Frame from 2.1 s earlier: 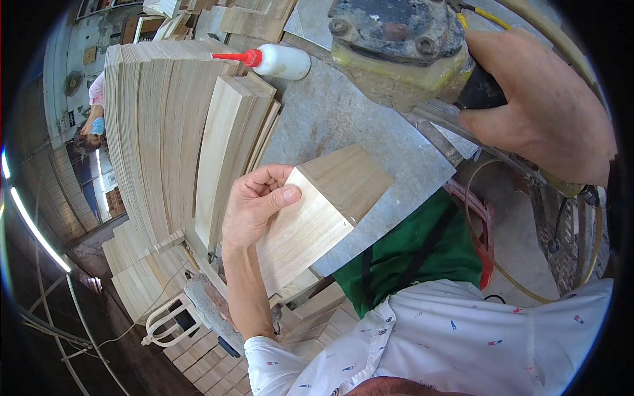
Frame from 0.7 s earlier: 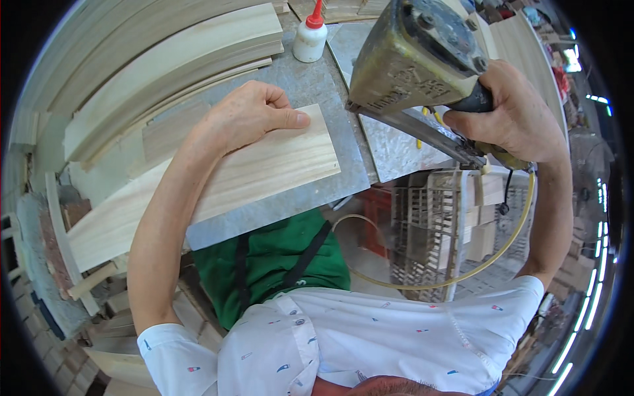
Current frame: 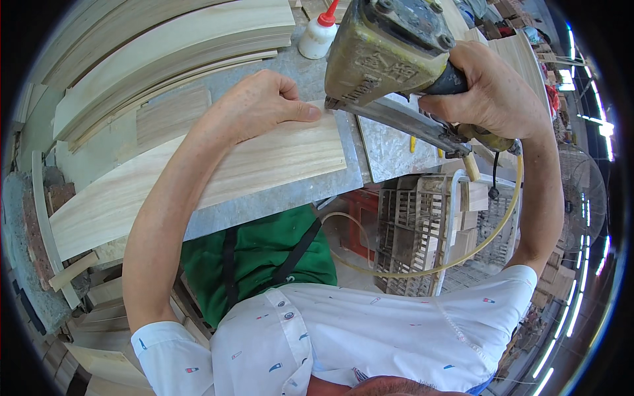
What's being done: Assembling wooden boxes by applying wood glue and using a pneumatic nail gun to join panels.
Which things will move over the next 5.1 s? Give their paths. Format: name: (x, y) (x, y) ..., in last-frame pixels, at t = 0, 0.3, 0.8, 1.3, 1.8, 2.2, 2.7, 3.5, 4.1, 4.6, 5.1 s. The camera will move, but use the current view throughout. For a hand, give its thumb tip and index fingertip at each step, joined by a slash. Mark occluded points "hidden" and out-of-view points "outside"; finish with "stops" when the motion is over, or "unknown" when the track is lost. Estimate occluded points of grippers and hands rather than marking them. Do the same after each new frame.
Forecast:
pneumatic nail gun: (411, 74) (420, 79) (426, 108) (431, 104) (399, 87) (365, 96) (360, 99) (350, 103) stops
white glue bottle with red nozzle: (318, 37) (318, 37) (318, 37) (318, 37) (318, 37) (318, 37) (318, 37) (318, 37) (318, 37) (359, 18) (163, 272)
long wooden panel with two end pieces: (203, 178) (205, 178) (205, 173) (207, 173) (179, 181) (155, 182) (188, 209) (222, 187) (194, 188) stops
left hand: (317, 115)/(288, 119) (317, 117)/(290, 119) (315, 115)/(285, 118) (320, 115)/(289, 117) (230, 232)/(221, 221) (123, 229)/(136, 209) (157, 247)/(149, 238) (205, 264)/(207, 248) (190, 266)/(190, 264) (176, 269)/(181, 275) (208, 267)/(175, 213)
right hand: (426, 104)/(437, 91) (439, 108)/(441, 86) (439, 133)/(437, 112) (442, 133)/(439, 108) (407, 100)/(412, 88) (371, 121)/(375, 87) (392, 141)/(364, 139) (351, 183)/(345, 139) (334, 56)/(345, 32) (362, 20)/(362, 13) (224, 263)/(197, 166)

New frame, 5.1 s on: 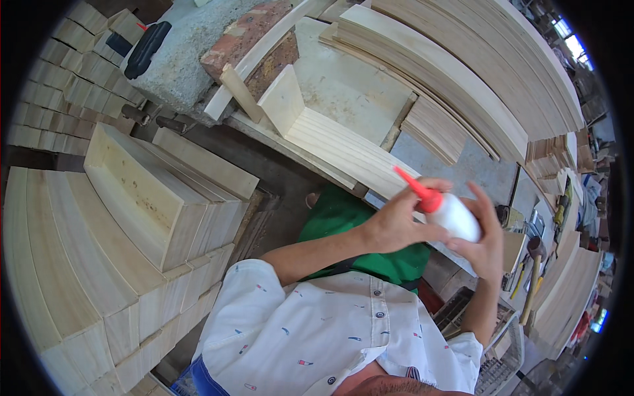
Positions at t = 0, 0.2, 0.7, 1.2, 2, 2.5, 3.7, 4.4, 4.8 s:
white glue bottle with red nozzle: (448, 213) (406, 201) (428, 141) (331, 53) (329, 50) (341, 32) (556, 280) (554, 277) (549, 289)
long wooden panel with two end pieces: (376, 170) (376, 170) (376, 170) (382, 168) (378, 169) (378, 170) (400, 188) (406, 190) (408, 190)
left hand: (443, 238)/(447, 189) (406, 219)/(403, 178) (299, 148)/(266, 124) (287, 120)/(279, 117) (288, 124)/(280, 106) (285, 122)/(279, 118) (477, 266)/(506, 221) stops
right hand: (445, 245)/(472, 183) (417, 232)/(436, 171) (458, 159)/(450, 132) (348, 65)/(360, 35) (339, 63)/(356, 26) (345, 43)/(363, 13) (556, 282)/(560, 279) (554, 279)/(558, 276) (549, 290)/(554, 287)

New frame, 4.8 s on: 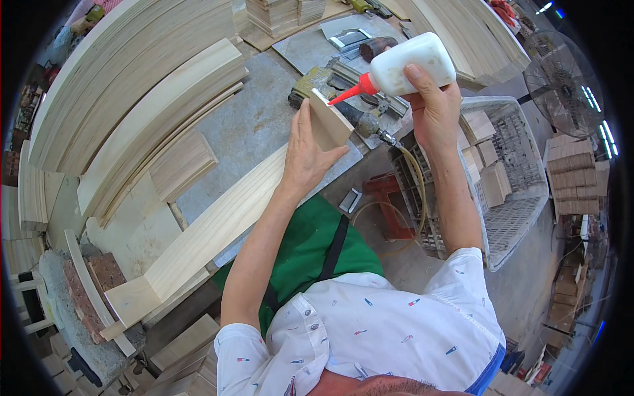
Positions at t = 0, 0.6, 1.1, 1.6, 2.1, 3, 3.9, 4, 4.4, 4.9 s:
white glue bottle with red nozzle: (406, 67) (443, 101) (300, 17) (271, 60) (254, 60) stops
long wooden panel with two end pieces: (233, 213) (231, 215) (235, 213) (235, 213) (223, 230) (216, 213) (211, 223) (213, 224) (217, 215) (217, 222)
left hand: (344, 150)/(304, 99) (344, 150)/(302, 98) (274, 238)/(262, 215) (243, 294)/(231, 282) (187, 281)/(173, 274) (155, 279)/(145, 275) (130, 279)/(128, 278) (132, 280)/(130, 280) (132, 279)/(130, 278) (135, 289)/(129, 279)
right hand: (410, 67)/(415, 52) (447, 107)/(454, 82) (309, 38)/(305, 9) (283, 54)/(277, 53) (386, 97)/(371, 89) (314, 139)/(316, 130) (319, 145)/(321, 133) (319, 144)/(321, 133) (326, 147)/(321, 132) (239, 89)/(218, 75)

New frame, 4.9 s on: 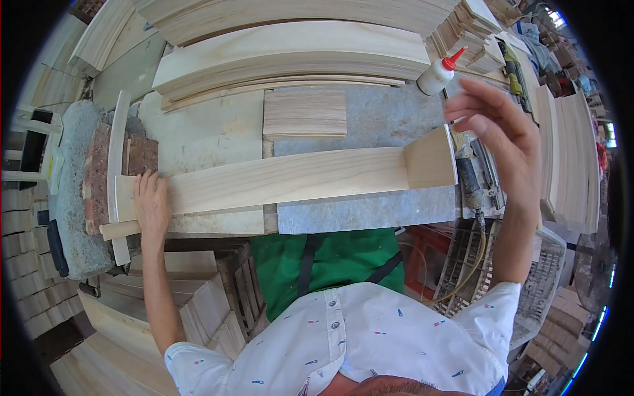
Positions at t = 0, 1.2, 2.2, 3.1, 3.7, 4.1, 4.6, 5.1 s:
pneumatic nail gun: (466, 173) (466, 173) (466, 173) (466, 173) (466, 173) (470, 154) (492, 77) (43, 218)
long wooden panel with two end pieces: (287, 178) (273, 176) (251, 190) (252, 196) stops
long curved wooden panel: (292, 40) (276, 34) (211, 156) (212, 161) (267, 145) (282, 156) (209, 171) (188, 167)
left hand: (161, 191)/(161, 178) (180, 208)/(174, 196) (182, 204)/(177, 194) (157, 211)/(170, 193) (141, 194)/(152, 188) (141, 201)/(153, 189) (154, 191)/(179, 185) (151, 186)/(180, 184)
right hand: (477, 129)/(460, 93) (311, 53)/(300, 18) (301, 181)/(258, 136) (299, 187)/(255, 146) (296, 163)/(275, 112) (458, 160)/(475, 136) (512, 75)/(515, 76) (68, 159)/(86, 114)

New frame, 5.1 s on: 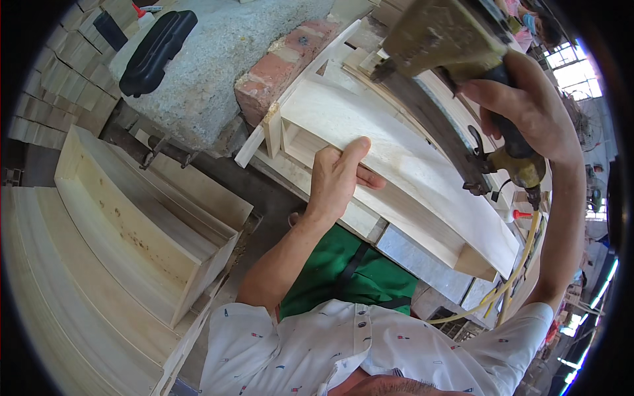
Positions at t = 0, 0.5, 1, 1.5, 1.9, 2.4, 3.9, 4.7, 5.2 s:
pneumatic nail gun: (466, 84) (353, 71) (338, 70) (368, 61) (364, 59) (386, 44) (519, 120) (494, 263) (486, 274)
long curved wooden panel: (401, 158) (411, 183) (409, 178) (403, 172) (401, 171) (403, 168) (412, 174) (435, 186) (463, 211)
left hand: (364, 137)/(377, 158) (363, 140)/(373, 161) (361, 144)/(371, 158) (358, 142)/(364, 164) (358, 141)/(365, 165) (356, 141)/(362, 169) (351, 140)/(364, 154) (371, 148)/(374, 150) (368, 144)/(374, 146)
right hand: (466, 86)/(469, 76) (346, 81)/(366, 75) (333, 84)/(353, 79) (350, 67)/(367, 65) (358, 60)/(376, 69) (365, 50)/(379, 47) (515, 99)/(511, 96) (487, 273)/(493, 271) (468, 266)/(493, 254)

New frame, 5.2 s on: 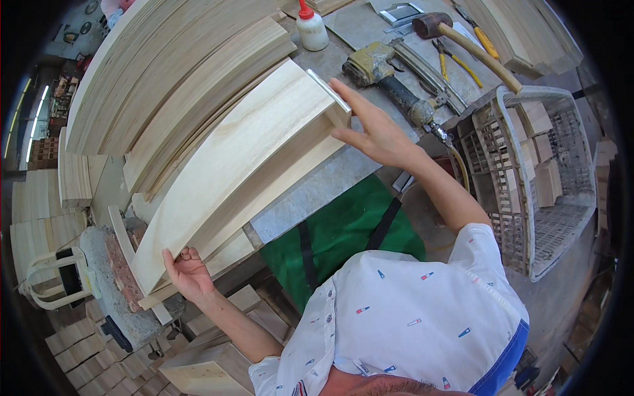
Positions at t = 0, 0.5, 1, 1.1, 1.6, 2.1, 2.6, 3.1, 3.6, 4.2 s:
pneumatic nail gun: (388, 81) (388, 81) (388, 81) (388, 81) (388, 81) (388, 81) (388, 81) (390, 78) (420, 47) (395, 53)
long curved wooden panel: (233, 153) (234, 156) (234, 158) (234, 157) (205, 181) (211, 177) (213, 176) (216, 182) stops
left hand: (163, 254)/(167, 245) (163, 255)/(167, 244) (167, 256)/(173, 248) (192, 258)/(202, 250) (320, 130)/(306, 71) (321, 134)/(322, 93) (318, 135)/(321, 93) (318, 132)/(322, 90) (323, 128)/(327, 87) (311, 112)/(332, 89)
right hand: (339, 131)/(334, 80) (334, 123)/(321, 85) (337, 123)/(322, 87) (334, 122)/(319, 87) (331, 125)/(319, 89) (332, 125)/(320, 96) (334, 126)/(320, 93) (386, 85)/(391, 61) (416, 54)/(431, 56) (414, 72)/(411, 50)

